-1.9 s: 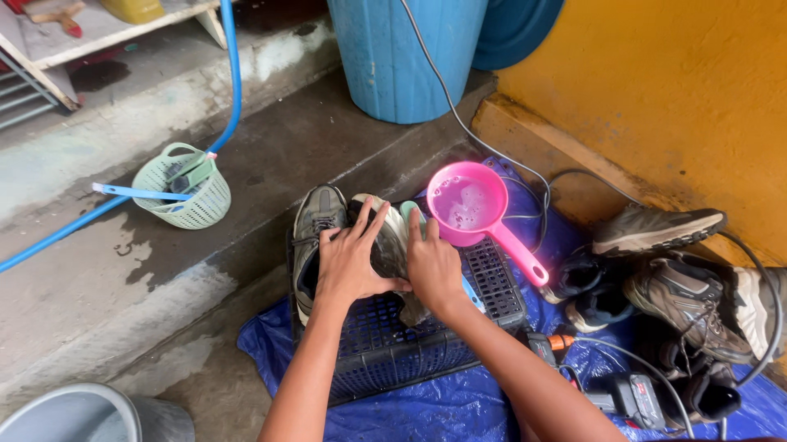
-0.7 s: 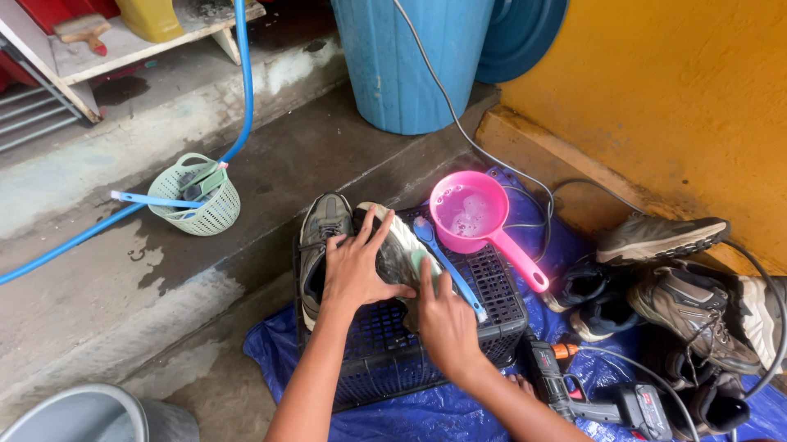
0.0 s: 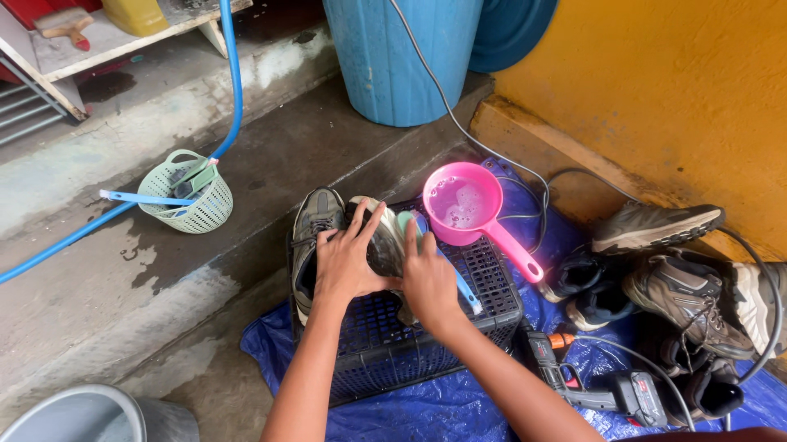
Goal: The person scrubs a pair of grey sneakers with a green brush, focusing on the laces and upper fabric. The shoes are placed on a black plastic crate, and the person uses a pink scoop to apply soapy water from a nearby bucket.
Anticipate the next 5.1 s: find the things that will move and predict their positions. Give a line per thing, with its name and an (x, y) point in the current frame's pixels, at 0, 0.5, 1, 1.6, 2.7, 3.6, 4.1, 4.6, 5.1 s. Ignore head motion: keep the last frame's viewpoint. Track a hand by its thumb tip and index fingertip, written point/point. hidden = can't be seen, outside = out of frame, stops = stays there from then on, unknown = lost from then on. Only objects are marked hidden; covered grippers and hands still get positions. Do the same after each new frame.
green scrub brush: (408, 227) (403, 232) (391, 222) (404, 238) (390, 215) (407, 246) (396, 228) stops
left hand: (408, 291)/(384, 203) (406, 289)/(379, 202) (401, 284)/(373, 203) (403, 278)/(370, 211) (399, 267)/(369, 208) (403, 268)/(374, 206) (401, 274)/(375, 205) (401, 273)/(374, 207) (335, 198)/(296, 150)
right hand: (402, 268)/(414, 221) (402, 269)/(407, 228) (398, 251)/(396, 218) (405, 275)/(406, 234) (394, 241)/(390, 209) (409, 272)/(408, 242) (399, 252)/(396, 223) (401, 245)/(399, 217) (403, 249)/(400, 218)

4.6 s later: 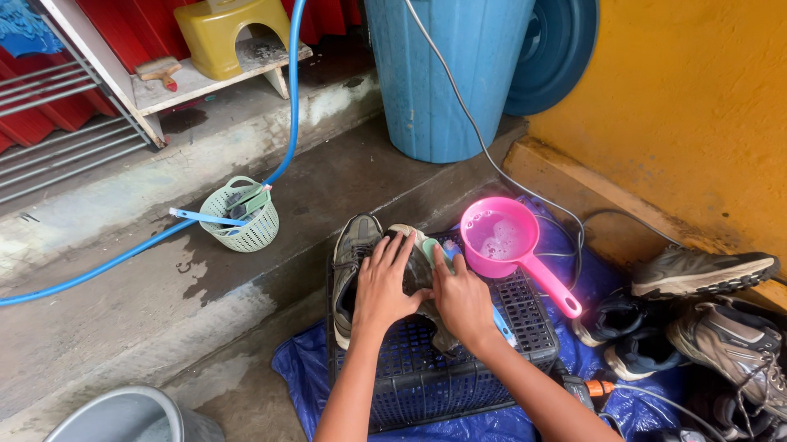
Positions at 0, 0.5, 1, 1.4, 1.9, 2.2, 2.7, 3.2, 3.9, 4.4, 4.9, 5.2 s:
green scrub brush: (434, 252) (436, 253) (438, 261) (455, 242) (426, 242) (438, 262) (416, 233) (403, 223) (416, 234) (397, 221) (405, 228) (430, 255)
left hand: (436, 300)/(413, 235) (383, 223)/(350, 180) (409, 292)/(418, 240) (428, 309)/(415, 237) (430, 323)/(413, 243) (428, 323)/(412, 245) (426, 321)/(409, 250) (424, 324)/(403, 246) (426, 323)/(411, 255) stops
right hand: (436, 274)/(435, 246) (439, 277)/(437, 247) (441, 289)/(441, 256) (454, 264)/(464, 228) (427, 262)/(428, 241) (441, 287)/(442, 263) (421, 253)/(419, 230) (407, 241)/(405, 222) (419, 257)/(415, 234) (406, 243)/(398, 219) (410, 245)/(405, 226) (431, 273)/(428, 248)

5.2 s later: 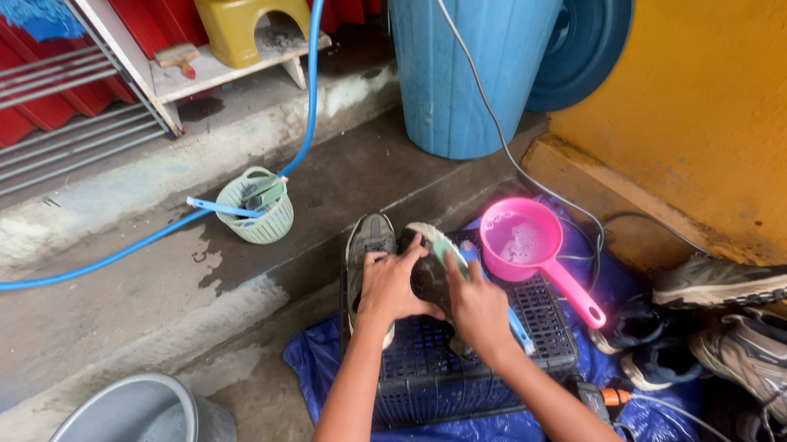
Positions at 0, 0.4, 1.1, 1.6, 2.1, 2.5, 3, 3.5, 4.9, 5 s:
green scrub brush: (448, 254) (423, 225) (436, 227) (456, 242) (464, 252) (468, 255) (454, 252) (462, 258) (461, 243) (454, 247)
left hand: (441, 319)/(427, 254) (438, 320)/(423, 253) (444, 317)/(428, 248) (445, 317)/(428, 250) (443, 312)/(427, 247) (443, 313)/(427, 247) (444, 311)/(426, 248) (441, 312)/(425, 243) (459, 293)/(433, 298) (452, 293)/(430, 307)
right hand: (449, 272)/(446, 247) (429, 244)/(423, 222) (441, 249)/(437, 226) (459, 266)/(458, 238) (468, 292)/(470, 249) (461, 288)/(474, 247) (462, 285)/(456, 247) (467, 294)/(464, 256) (448, 259)/(462, 226) (452, 260)/(452, 236)

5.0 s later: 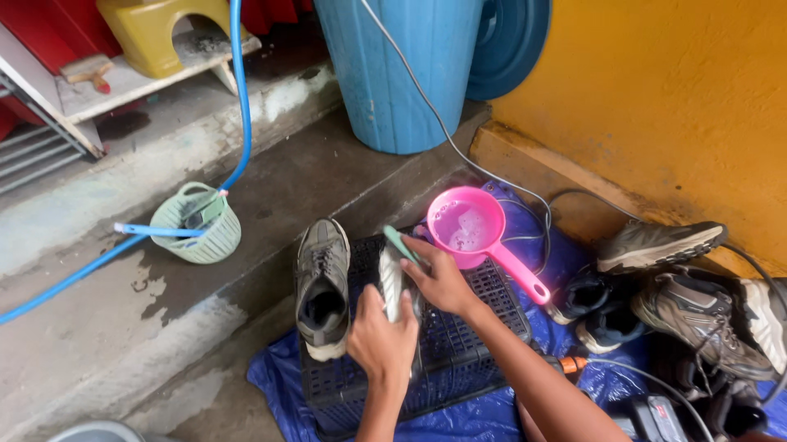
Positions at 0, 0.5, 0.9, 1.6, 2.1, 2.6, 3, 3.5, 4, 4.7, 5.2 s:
green scrub brush: (402, 247) (391, 250) (382, 253) (377, 249) (383, 259) (376, 248) (371, 249) (373, 233) (376, 230) (375, 247) (374, 237)
grey sneaker with white sole: (395, 295) (394, 299) (386, 304) stops
left hand: (404, 293)/(384, 311) (384, 289)/(367, 270) (389, 315)/(366, 253) (398, 320)/(360, 255) stops
right hand: (401, 261)/(400, 236) (462, 233)/(466, 244) (388, 284)/(390, 254) (375, 283)/(386, 250) (378, 305)/(393, 261) (385, 274)/(384, 251) (381, 271)/(378, 248) (377, 248)/(379, 230) (380, 239)/(381, 231) (383, 268)/(384, 247) (379, 248)/(382, 238)

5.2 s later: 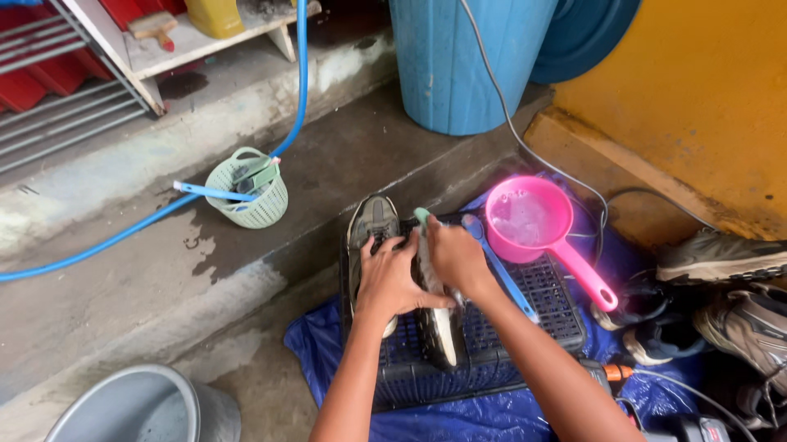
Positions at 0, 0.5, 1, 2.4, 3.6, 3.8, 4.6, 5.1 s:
green scrub brush: (424, 220) (427, 218) (425, 209) (427, 223) (435, 227) (430, 221) (433, 235) (430, 226)
right hand: (429, 232)/(431, 222) (430, 230)/(431, 221) (428, 218)/(429, 211) (424, 238)/(430, 228) (440, 244)/(440, 235) (436, 238)/(435, 225) (438, 257)/(441, 238) (437, 245)/(437, 224)

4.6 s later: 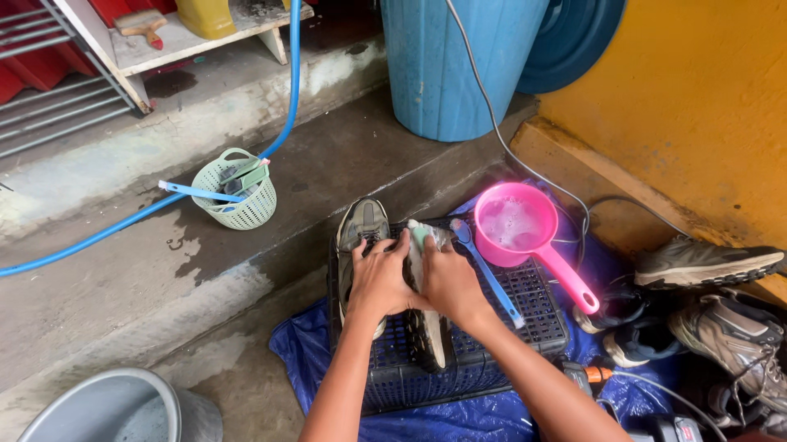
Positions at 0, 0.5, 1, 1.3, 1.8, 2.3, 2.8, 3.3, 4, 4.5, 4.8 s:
green scrub brush: (423, 239) (421, 230) (414, 215) (424, 244) (422, 247) (417, 242) (414, 236) (417, 232) (439, 225) (433, 240) (421, 254)
right hand: (428, 261)/(431, 243) (427, 249)/(427, 228) (413, 226)/(414, 223) (427, 264)/(428, 244) (422, 272)/(430, 249) (417, 271)/(426, 242) (413, 262)/(422, 238) (422, 250)/(423, 235) (441, 240)/(442, 224) (435, 263)/(430, 241) (428, 280)/(420, 273)

